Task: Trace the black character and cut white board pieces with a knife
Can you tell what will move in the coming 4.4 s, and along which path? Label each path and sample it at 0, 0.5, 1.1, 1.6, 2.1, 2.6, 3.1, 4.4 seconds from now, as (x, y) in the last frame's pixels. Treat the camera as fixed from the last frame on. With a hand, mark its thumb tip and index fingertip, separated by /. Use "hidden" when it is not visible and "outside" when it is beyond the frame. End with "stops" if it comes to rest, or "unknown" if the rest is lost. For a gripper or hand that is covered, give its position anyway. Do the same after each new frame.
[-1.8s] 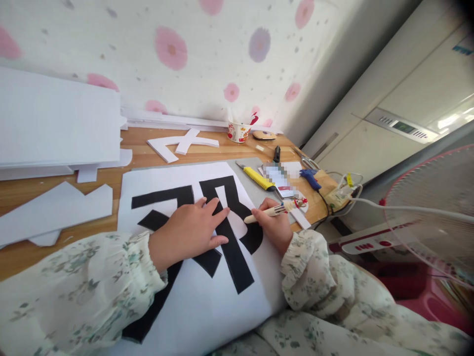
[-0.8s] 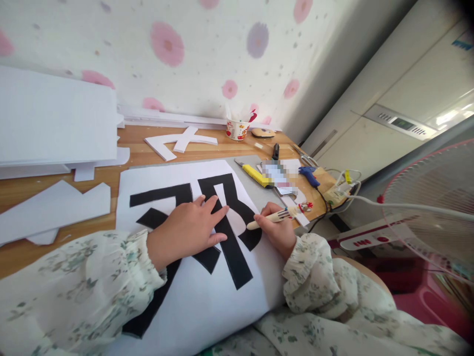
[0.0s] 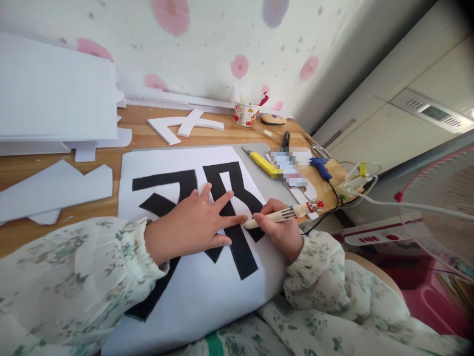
cream multicolor pen: (282, 215) (287, 211) (288, 209) (290, 210) (283, 215) (284, 217) (292, 222) (301, 236)
right hand: (253, 215)/(265, 223) (261, 210)/(271, 218) (263, 207)/(271, 215) (263, 206)/(272, 216) (253, 215)/(264, 223) (254, 217)/(266, 225) (260, 224)/(272, 230) (267, 231)/(276, 240)

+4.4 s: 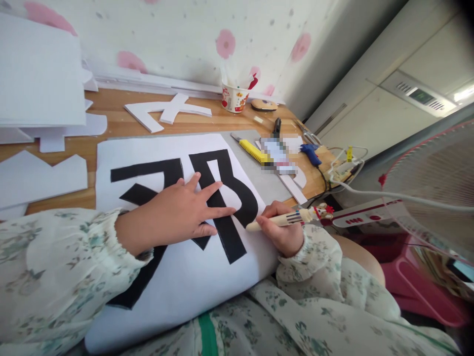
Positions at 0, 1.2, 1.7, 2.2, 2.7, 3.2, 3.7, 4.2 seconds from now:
cream multicolor pen: (287, 220) (297, 210) (298, 210) (296, 208) (295, 191) (289, 191) (287, 183) (301, 250)
left hand: (212, 227)/(235, 210) (211, 226)/(233, 210) (210, 225)/(233, 209) (210, 225)/(232, 209) (208, 225)/(231, 209) (208, 226)/(231, 210) (209, 226)/(231, 210) (207, 226)/(218, 196)
right hand: (255, 217)/(263, 225) (271, 200)/(277, 212) (271, 196)/(277, 211) (269, 198)/(278, 210) (269, 183)/(276, 193) (265, 185)/(271, 194) (265, 175)/(272, 185) (279, 226)/(274, 215)

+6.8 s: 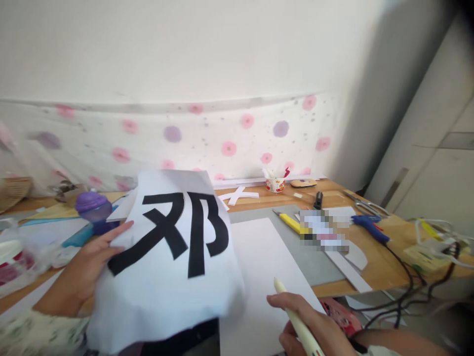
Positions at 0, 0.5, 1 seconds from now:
white paper with black character: (173, 245) (178, 218) (182, 192)
cream multicolor pen: hidden (280, 257) (262, 202)

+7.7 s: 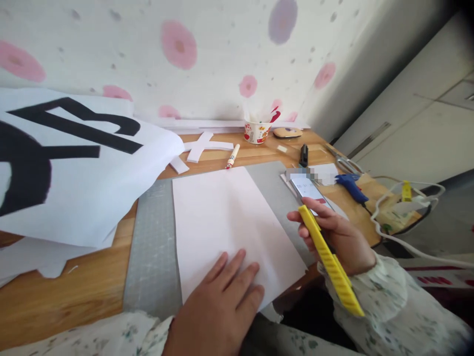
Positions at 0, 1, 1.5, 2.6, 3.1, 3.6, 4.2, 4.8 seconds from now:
yellow utility knife: (328, 257) (268, 257) (260, 264) (260, 253) (277, 290) (349, 267) (344, 298) (345, 272)
left hand: (253, 307)/(263, 292) (282, 355)/(288, 348) unknown
right hand: (311, 217)/(300, 204) (255, 244)/(257, 208) (245, 256)/(241, 214) (251, 248)/(238, 233) (246, 288)/(255, 242) (280, 245)/(280, 230) (286, 302)/(277, 287) (297, 275)/(285, 264)

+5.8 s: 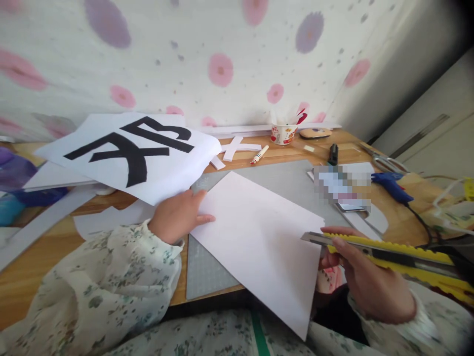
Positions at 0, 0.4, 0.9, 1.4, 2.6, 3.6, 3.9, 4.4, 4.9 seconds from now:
yellow utility knife: (389, 259) (371, 241) (393, 277) (322, 221) (301, 230) (312, 246) (318, 251) (319, 258) (322, 265)
rectangular white foam board: (256, 237) (251, 224) (262, 217) (253, 213) stops
left hand: (209, 213)/(204, 197) (209, 204)/(208, 193) (233, 179)/(230, 173) (286, 293)/(290, 282) (274, 288)/(281, 284) (271, 289)/(283, 284) (275, 287)/(284, 281) (275, 288)/(285, 281) (279, 278)/(283, 276)
right hand: (332, 230)/(321, 227) (316, 224)/(312, 221) (323, 251)/(314, 244) (275, 214)/(274, 205) (265, 215)/(263, 209) (275, 228)/(270, 220) (278, 233)/(272, 224) (285, 241)/(276, 231) (291, 248)/(280, 234)

